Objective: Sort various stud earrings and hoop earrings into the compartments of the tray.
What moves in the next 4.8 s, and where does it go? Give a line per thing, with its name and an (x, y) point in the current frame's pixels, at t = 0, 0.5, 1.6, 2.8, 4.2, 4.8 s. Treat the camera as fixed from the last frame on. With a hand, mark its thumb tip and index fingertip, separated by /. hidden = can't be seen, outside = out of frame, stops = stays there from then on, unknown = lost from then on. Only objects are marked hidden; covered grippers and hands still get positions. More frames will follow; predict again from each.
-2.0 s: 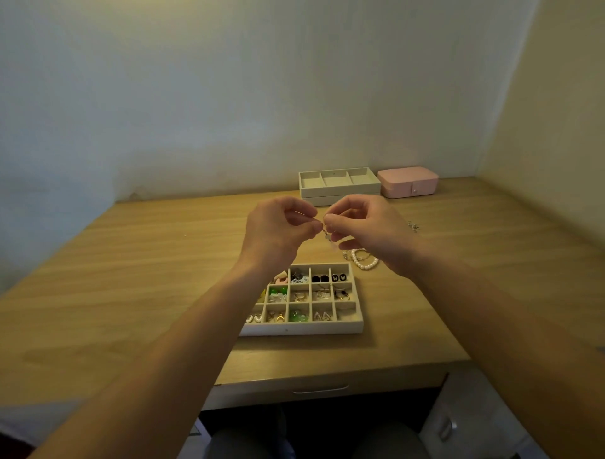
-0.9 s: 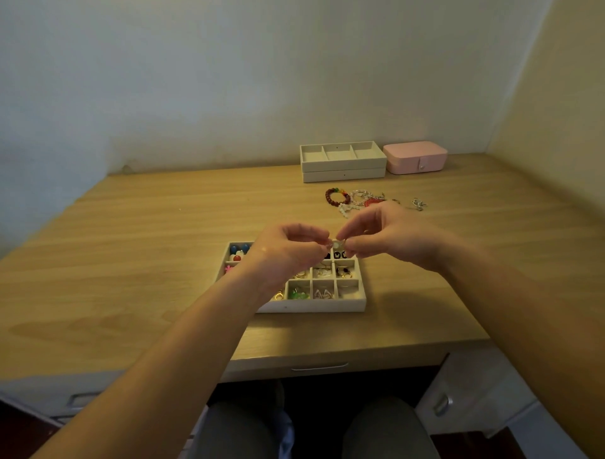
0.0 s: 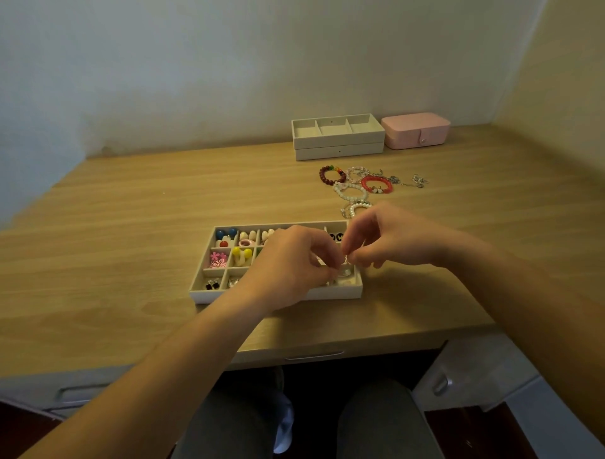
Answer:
small pale earrings: (346, 266) (345, 277) (347, 276) hidden (297, 241) (297, 241)
grid tray of earrings: (276, 263) (276, 263) (276, 263) (276, 263) (243, 230) (216, 202)
left hand: (337, 273)/(347, 262) (335, 278)/(342, 265) (320, 268)/(342, 269) (321, 271)/(350, 270) (248, 245)/(226, 215) (232, 202)/(214, 180)
right hand: (350, 259)/(341, 255) (344, 265)/(335, 265) (345, 257)/(334, 254) (358, 261)/(337, 276) (311, 216)/(308, 211) (276, 165)/(285, 186)

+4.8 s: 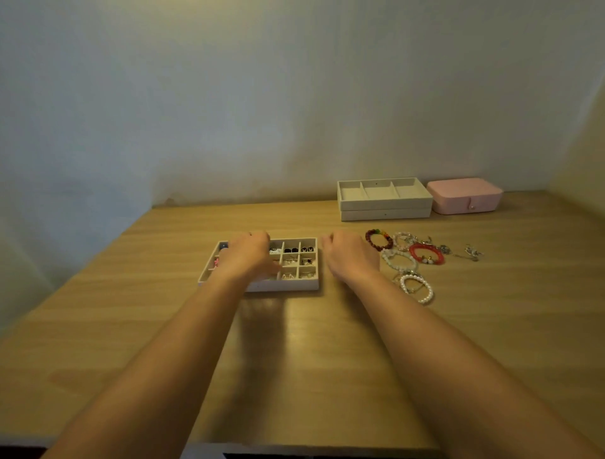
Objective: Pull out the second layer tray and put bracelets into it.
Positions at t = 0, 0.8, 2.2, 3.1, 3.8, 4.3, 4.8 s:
three-compartment tray: (384, 194) (380, 190) (393, 360) (371, 339) stops
translucent white bead bracelet: (399, 261) (399, 261) (399, 261) (399, 261) (384, 237) (361, 263) (361, 253)
left hand: (282, 265)/(266, 242) (343, 194)/(340, 208) (311, 326)/(299, 348) (346, 251)/(339, 267) (337, 231)/(340, 247) (357, 244)/(359, 235) (349, 250)/(349, 247)
right hand: (326, 231)/(333, 251) (414, 193)/(430, 185) (463, 331)/(471, 346) (402, 257)/(396, 250) (393, 224)/(386, 228) (358, 240)/(348, 239) (371, 248)/(361, 235)

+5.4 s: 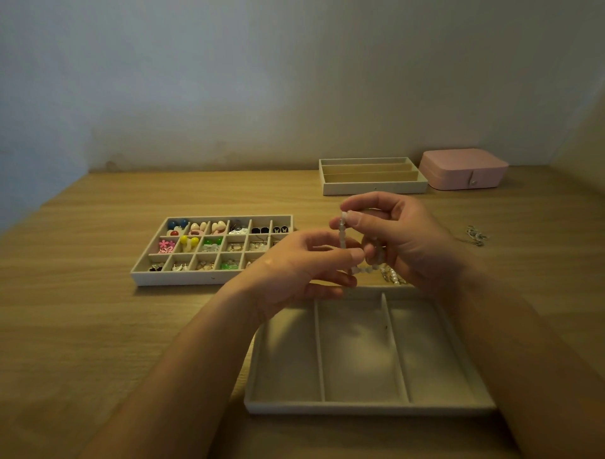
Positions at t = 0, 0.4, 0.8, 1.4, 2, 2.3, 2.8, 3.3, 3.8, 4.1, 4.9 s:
translucent white bead bracelet: (359, 246) (361, 249) (334, 262) (290, 306) (295, 326) (292, 329) (292, 327) (294, 326) (296, 323) (297, 321) (300, 318)
left hand: (361, 260)/(361, 251) (343, 250)/(352, 247) (317, 255)/(321, 262) (275, 297)/(279, 288) (276, 290)/(282, 299) (269, 299)/(286, 302) (289, 328)/(286, 312) (284, 336)/(287, 318) (285, 336)/(286, 318) (286, 334)/(286, 318) (293, 333)/(289, 308)
right hand: (352, 218)/(341, 209) (346, 222)/(337, 214) (329, 240)/(319, 224) (301, 290)/(290, 273) (284, 293)/(284, 277) (290, 274)/(285, 271) (303, 313)/(289, 316) (309, 320)/(302, 328) (315, 331)/(306, 324) (312, 332)/(299, 321) (287, 315)/(295, 303)

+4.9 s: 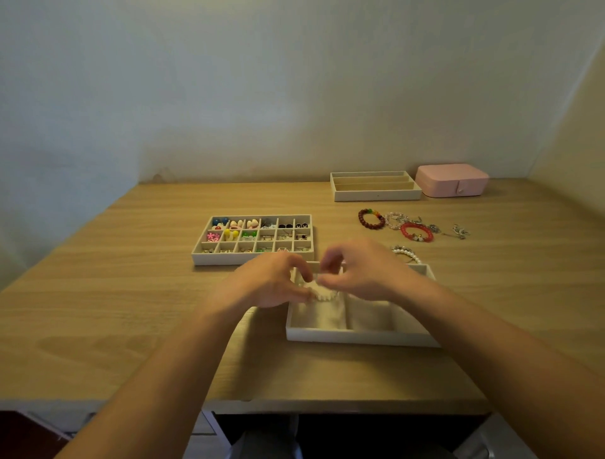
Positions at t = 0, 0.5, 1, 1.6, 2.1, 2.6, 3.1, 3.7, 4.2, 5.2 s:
white pearl bracelet: (406, 256) (407, 257) (404, 243) (369, 230) (322, 300) (318, 312) stops
left hand: (316, 293)/(312, 278) (371, 239)/(374, 242) (392, 238)/(385, 217) (356, 225)/(355, 220) (310, 294)/(313, 285) (311, 308)/(314, 295) (304, 299)/(310, 294) (309, 307)/(308, 301) (311, 299)/(303, 297) (374, 228)/(368, 233)
right hand: (313, 278)/(317, 272) (409, 252)/(410, 249) (401, 226)/(392, 226) (371, 218)/(366, 211) (329, 291)/(322, 280) (321, 299)/(321, 294) (325, 308)/(321, 307) (322, 311)/(322, 302) (328, 291)/(331, 291) (399, 240)/(391, 239)

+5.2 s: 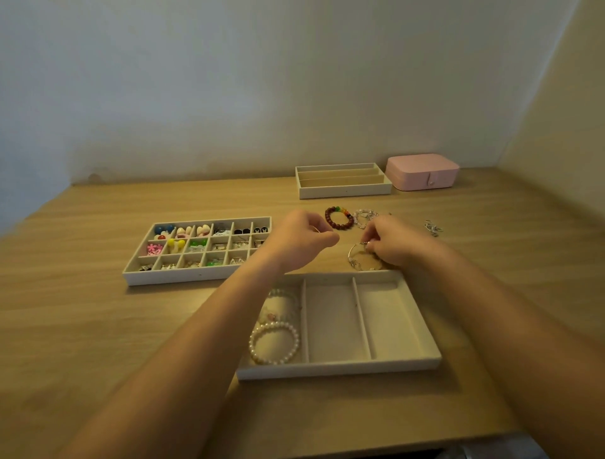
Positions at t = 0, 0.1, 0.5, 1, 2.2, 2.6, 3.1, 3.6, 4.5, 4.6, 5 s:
silver charm bangle: (365, 256) (364, 250) (331, 233) (331, 236) (322, 248) (335, 242) (327, 253) (327, 251) (333, 302) stops
left hand: (338, 234)/(332, 239) (338, 231)/(333, 236) (329, 241)/(332, 235) (319, 228)/(328, 226) (319, 227)/(324, 223) (322, 250)/(327, 244) (321, 232)/(328, 226) (325, 257)/(328, 236) (318, 290)/(318, 293) (320, 294)/(320, 298) (324, 290)/(325, 281)
right hand: (368, 243)/(359, 242) (360, 233)/(354, 231) (330, 215)/(328, 208) (339, 223)/(332, 224) (335, 239)/(329, 240) (340, 229)/(337, 233) (326, 235)/(324, 246) (328, 234)/(324, 239) (341, 290)/(346, 294) (339, 290)/(344, 295) (339, 285)/(343, 291)

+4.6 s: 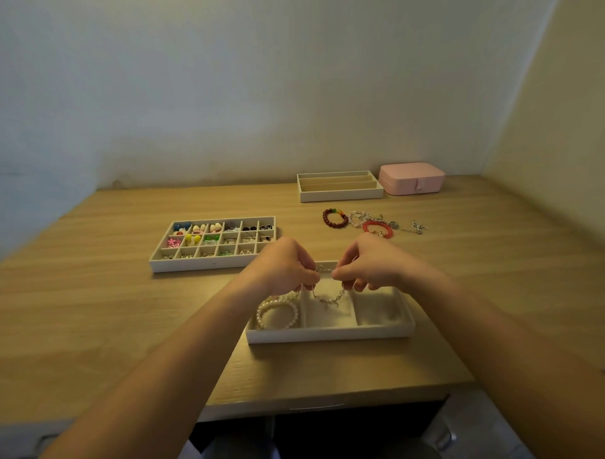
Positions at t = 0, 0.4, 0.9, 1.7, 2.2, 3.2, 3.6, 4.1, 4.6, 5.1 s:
dark red bracelet with colored beads: (336, 218) (336, 218) (336, 218) (336, 218) (334, 217) (332, 218) (333, 278) (331, 305) (328, 307) (329, 313)
left hand: (316, 276)/(316, 279) (320, 273)/(321, 267) (314, 277)/(320, 278) (325, 246)/(320, 249) (322, 204)/(323, 207) (317, 211)/(318, 207) (320, 268)/(321, 260) (320, 300)/(319, 287) (319, 291)/(319, 285) (311, 296)/(324, 298)
right hand: (332, 273)/(337, 277) (333, 270)/(336, 275) (330, 276)/(330, 277) (340, 232)/(336, 235) (327, 225)/(334, 222) (331, 210)/(329, 200) (343, 275)/(337, 262) (333, 295)/(331, 289) (330, 294)/(329, 289) (331, 301)/(329, 302)

